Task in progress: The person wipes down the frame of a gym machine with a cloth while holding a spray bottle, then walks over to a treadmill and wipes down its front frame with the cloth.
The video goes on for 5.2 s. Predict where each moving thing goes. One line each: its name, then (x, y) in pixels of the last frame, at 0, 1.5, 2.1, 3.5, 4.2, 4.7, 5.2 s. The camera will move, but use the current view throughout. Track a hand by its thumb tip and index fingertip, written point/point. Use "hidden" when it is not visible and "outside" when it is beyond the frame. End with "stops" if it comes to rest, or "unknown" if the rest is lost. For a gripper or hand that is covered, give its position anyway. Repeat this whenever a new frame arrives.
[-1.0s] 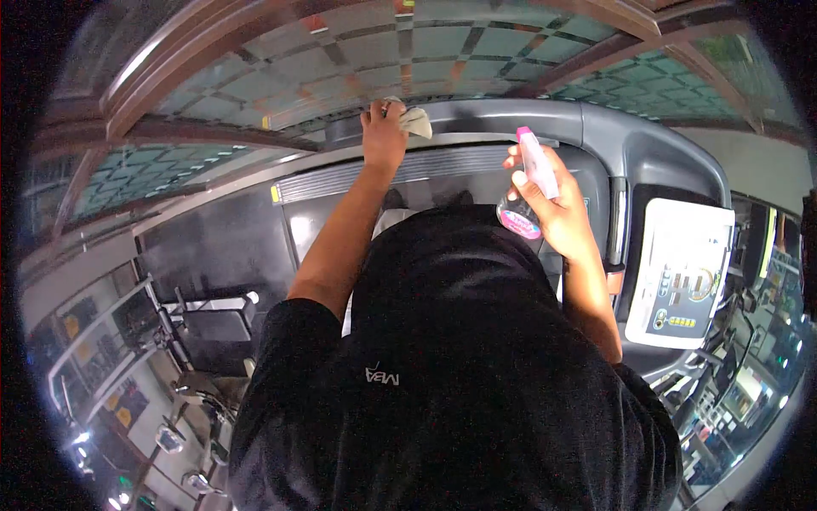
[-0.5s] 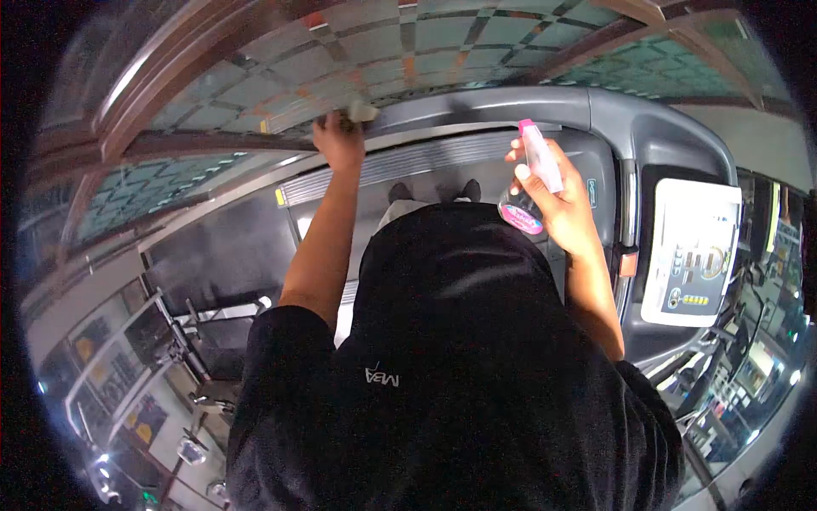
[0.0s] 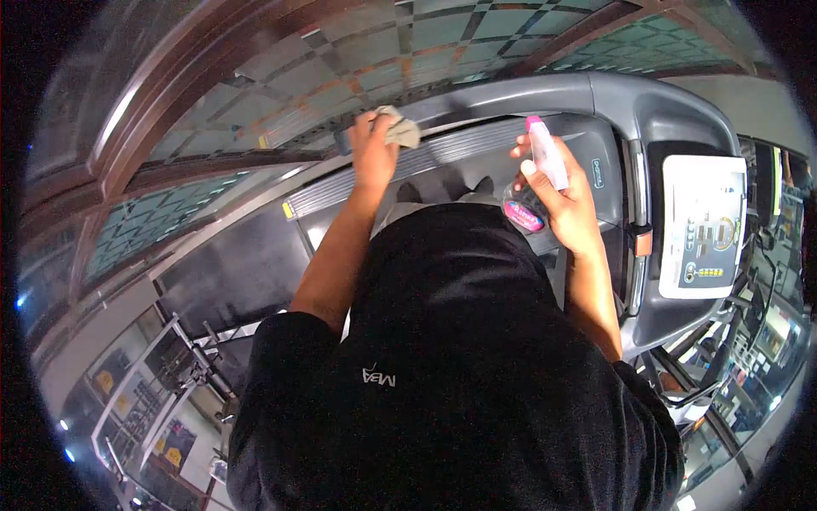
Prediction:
beige cleaning cloth: (400, 129) (408, 112) (476, 105) (434, 117) (583, 78) (429, 93) (519, 82)
clear spray bottle with pink nozzle: (535, 179) (655, 168) (625, 167) (678, 150) (681, 152) (678, 168) (649, 156)
left hand: (391, 142)/(392, 121) (408, 123)/(401, 108) (472, 116)/(478, 90) (438, 123)/(434, 107) (571, 78)/(577, 65) (425, 90)/(421, 82) (512, 84)/(515, 74)
right hand: (526, 163)/(522, 142) (649, 158)/(643, 140) (621, 152)/(612, 133) (674, 142)/(668, 127) (677, 143)/(672, 129) (675, 156)/(671, 143) (646, 141)/(640, 123)

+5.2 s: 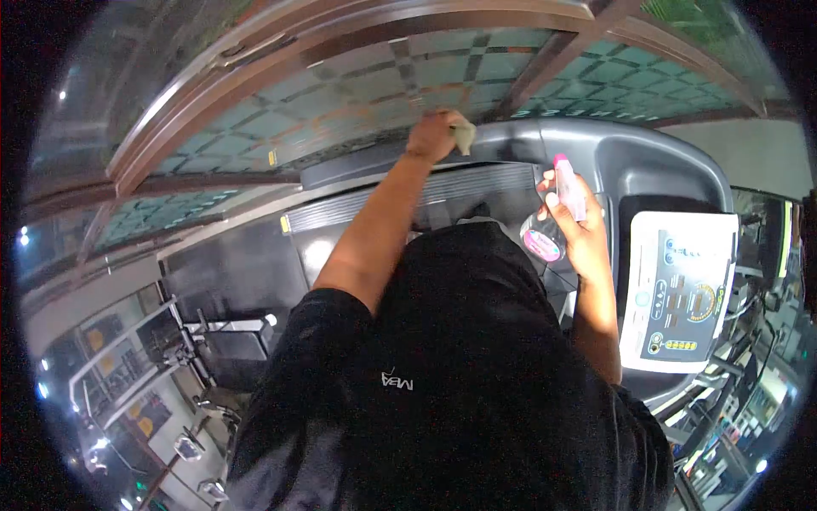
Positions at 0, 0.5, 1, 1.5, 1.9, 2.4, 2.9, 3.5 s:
beige cleaning cloth: (461, 132) (330, 156) (387, 150) (298, 188) (338, 183) (325, 190) (409, 165) (360, 179)
clear spray bottle with pink nozzle: (554, 215) (506, 221) (469, 236) (438, 229) (428, 230) (455, 246) (494, 232) (570, 230)
left hand: (451, 135)/(459, 123) (328, 153)/(328, 147) (377, 152)/(385, 139) (296, 188)/(302, 185) (336, 177)/(345, 174) (321, 175)/(330, 173) (396, 161)/(409, 158) (380, 175)/(375, 170)
right hand: (549, 197)/(549, 176) (498, 204)/(502, 180) (461, 219)/(467, 193) (426, 212)/(431, 189) (417, 214)/(421, 190) (446, 230)/(452, 207) (484, 218)/(487, 193) (565, 215)/(566, 192)

